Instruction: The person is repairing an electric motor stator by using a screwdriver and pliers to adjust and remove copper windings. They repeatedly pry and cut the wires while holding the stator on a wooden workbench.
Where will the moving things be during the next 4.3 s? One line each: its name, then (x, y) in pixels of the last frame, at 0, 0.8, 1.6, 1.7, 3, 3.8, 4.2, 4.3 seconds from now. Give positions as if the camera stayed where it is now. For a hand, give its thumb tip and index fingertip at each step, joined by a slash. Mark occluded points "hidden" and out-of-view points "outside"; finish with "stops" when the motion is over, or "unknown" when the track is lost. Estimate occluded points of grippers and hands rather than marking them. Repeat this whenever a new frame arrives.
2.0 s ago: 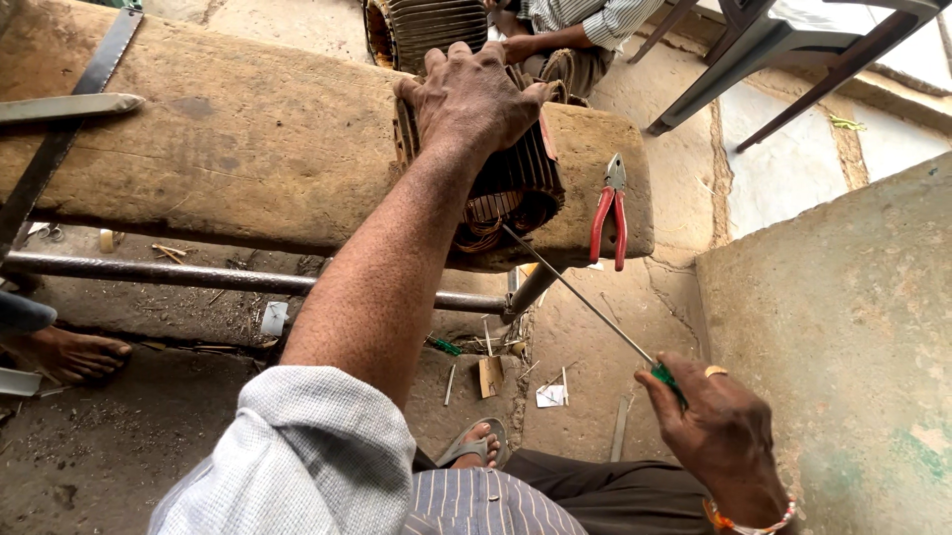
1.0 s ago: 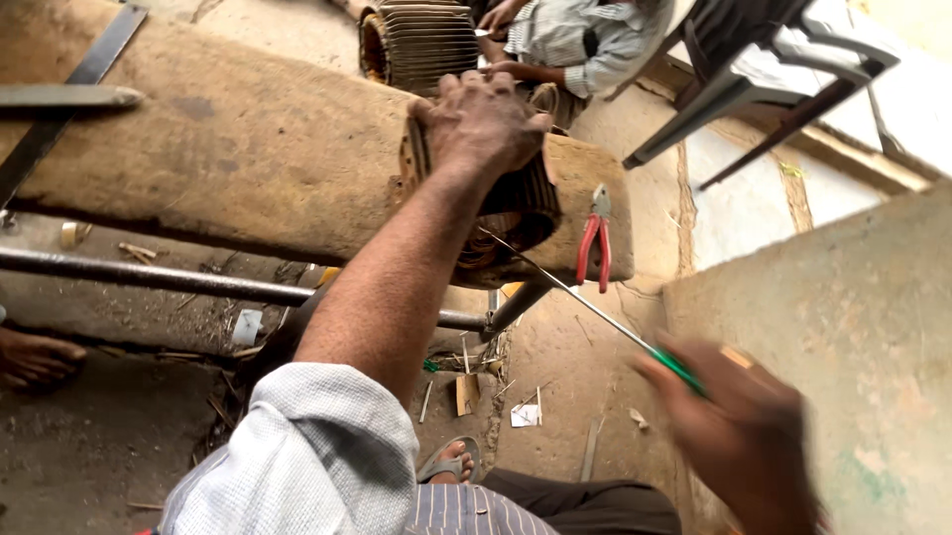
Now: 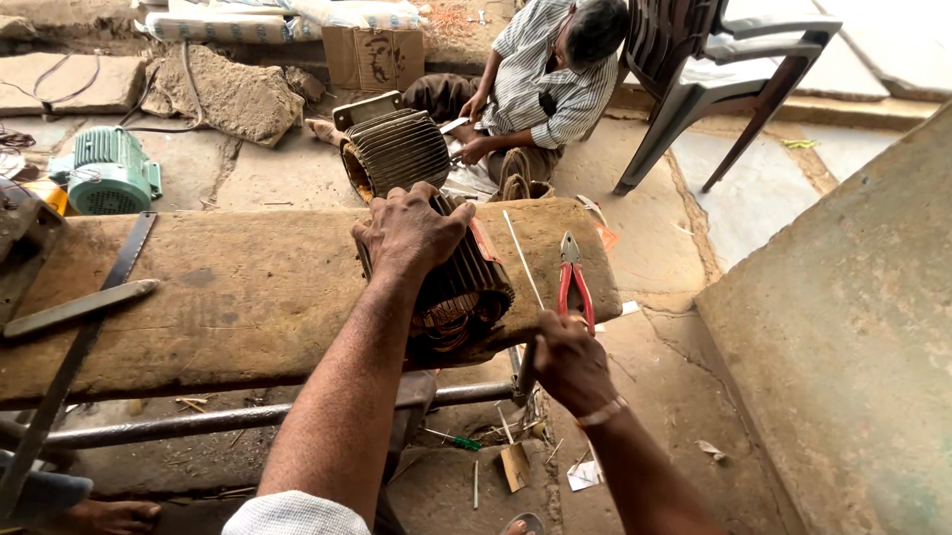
red-handled pliers: (573, 279) (578, 350) (492, 371) (494, 364) (485, 341) (479, 394) (492, 378) (492, 376)
right hand: (543, 338)/(546, 334) (582, 390)/(577, 380) (552, 393)/(486, 368) (542, 375)/(490, 355) (497, 371)/(479, 370) (488, 446)/(481, 446) (499, 418)/(496, 395) (500, 423)/(510, 426)

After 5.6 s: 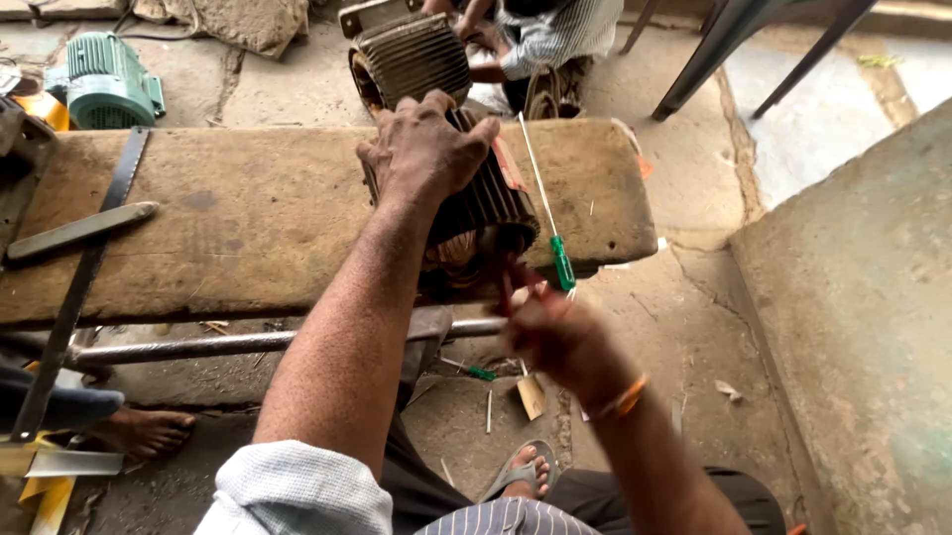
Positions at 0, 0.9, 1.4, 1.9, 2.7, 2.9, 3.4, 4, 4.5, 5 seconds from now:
green-handled screwdriver: (547, 208) (547, 208) (547, 208) (547, 208) (547, 208) (547, 208) (544, 215) (592, 351) (566, 347) (526, 344)
red-handled pliers: (510, 278) (494, 317) (491, 310) (491, 307) (603, 287) (616, 200) (605, 206) stops
left hand: (490, 121)/(448, 104) (488, 117)/(450, 102) (490, 121)/(449, 106) (494, 119)/(453, 101) (489, 117)/(450, 103) (489, 118)/(448, 98) (487, 115)/(449, 98) (497, 112)/(460, 96) (512, 104)/(445, 88) (505, 127)/(441, 96)
right hand: (521, 312)/(502, 292) (499, 382)/(504, 388) (514, 375)/(520, 371) (488, 352)/(482, 337) (593, 333)/(601, 310) (592, 244)/(619, 214) (551, 261)/(553, 236) (556, 341)/(558, 325) (581, 375)/(588, 371) (536, 395)/(545, 387)

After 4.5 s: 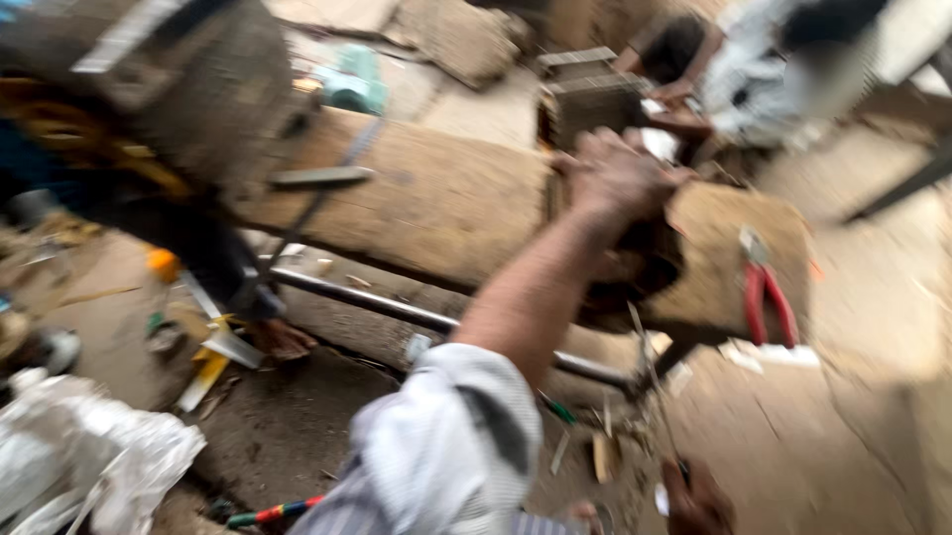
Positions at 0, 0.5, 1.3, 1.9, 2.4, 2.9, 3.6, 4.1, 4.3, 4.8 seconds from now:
green-handled screwdriver: (665, 424) (630, 401) (620, 369) (575, 392) (637, 412) (691, 428) (695, 411) (641, 377) (635, 360) (740, 427)
finned motor stator with copper windings and red label: (617, 245) (603, 247) (602, 243) (599, 237) (599, 241) stops
left hand: (692, 174)/(629, 149) (677, 193)/(623, 155) (673, 192)/(623, 157) (671, 182)/(620, 146) (666, 184)/(620, 152) (666, 188)/(622, 154) (667, 187)/(623, 154) (674, 190)/(626, 152) (679, 188)/(631, 152) (678, 184)/(633, 168)
right hand: (674, 459)/(682, 459) (624, 457)/(633, 454) (608, 417)/(625, 418) (544, 432)/(521, 453) (663, 524)/(647, 528) (718, 495)/(722, 487) (731, 477)/(735, 471) (648, 441)/(663, 403) (647, 411)/(651, 389) (804, 505)/(809, 473)

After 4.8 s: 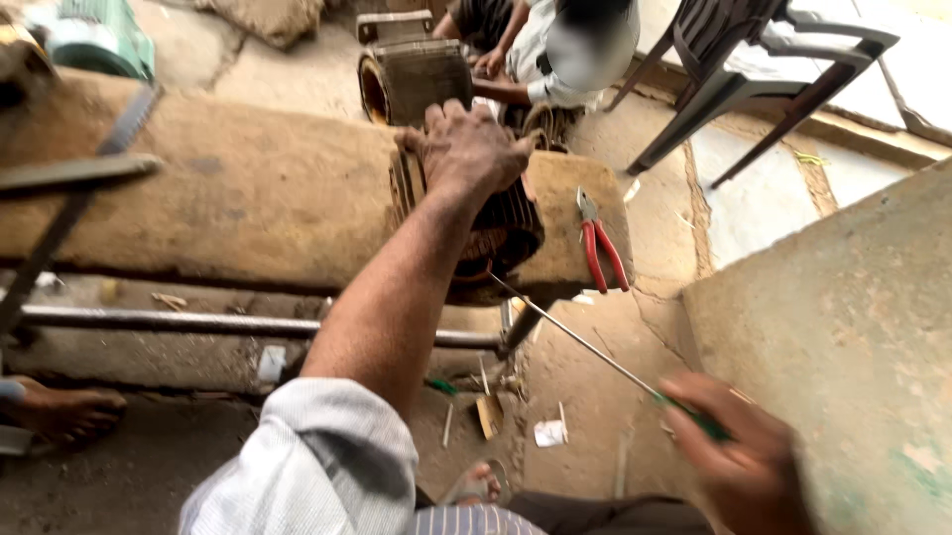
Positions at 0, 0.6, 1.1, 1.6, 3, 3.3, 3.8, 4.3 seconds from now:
green-handled screwdriver: (617, 366) (580, 220) (566, 215) stops
red-handled pliers: (597, 239) (597, 239) (596, 233) (618, 321) (508, 320) (487, 321) (507, 340) (475, 328)
left hand: (531, 145)/(487, 132) (527, 149)/(477, 125) (525, 146)/(477, 122) (535, 142)/(499, 159) (525, 148)/(478, 119) (528, 150)/(477, 116) (529, 145)/(478, 120) (527, 147)/(483, 121)
right hand: (671, 417)/(672, 390) (563, 280)/(572, 250) (594, 271)/(611, 267) (616, 362)/(603, 363) (503, 370)/(501, 363) (478, 373)/(476, 368) (503, 410)/(486, 382) (501, 381)/(492, 350)

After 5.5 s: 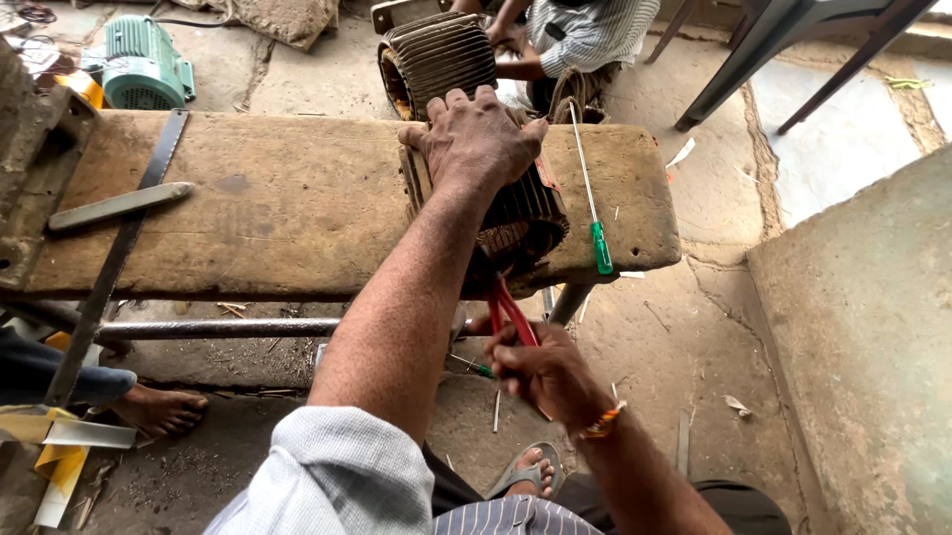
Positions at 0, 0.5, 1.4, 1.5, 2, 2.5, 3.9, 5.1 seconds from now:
red-handled pliers: (504, 309) (491, 307) (524, 285) (537, 296) (526, 368) (519, 344) (500, 318) (516, 307)
finned motor stator with copper windings and red label: (485, 202) (483, 196) (482, 198) (488, 202) (463, 210) stops
left hand: (539, 124)/(484, 101) (539, 120)/(487, 99) (536, 116)/(479, 95) (533, 117)/(469, 96) (519, 142)/(450, 106) (515, 135)/(459, 106) (512, 143)/(453, 120) (522, 139)/(460, 112)
right hand: (502, 355)/(483, 339) (480, 360)/(489, 349) (500, 344)/(502, 320) (510, 358)/(505, 341) (535, 428)/(524, 407) (528, 401)/(524, 360) (504, 358)/(512, 343) (521, 348)/(520, 329)

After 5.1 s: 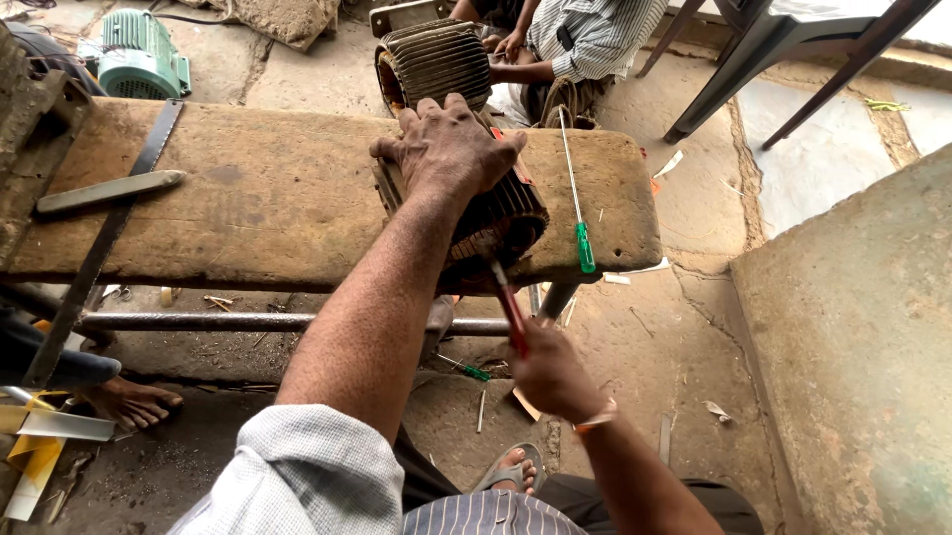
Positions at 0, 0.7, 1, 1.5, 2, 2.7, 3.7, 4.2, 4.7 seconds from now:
green-handled screwdriver: (576, 195) (576, 195) (576, 195) (582, 192) (595, 365) (544, 329) (484, 348) (510, 353) (607, 404)
red-handled pliers: (507, 300) (539, 314) (644, 242) (628, 215) stops
right hand: (511, 344)/(510, 326) (546, 350)/(534, 335) (637, 277)/(654, 261) (588, 237)/(606, 224) (619, 409)/(617, 431) (563, 372)/(566, 379) (466, 396)/(479, 429) (512, 404)/(509, 410) (644, 457)/(650, 430)

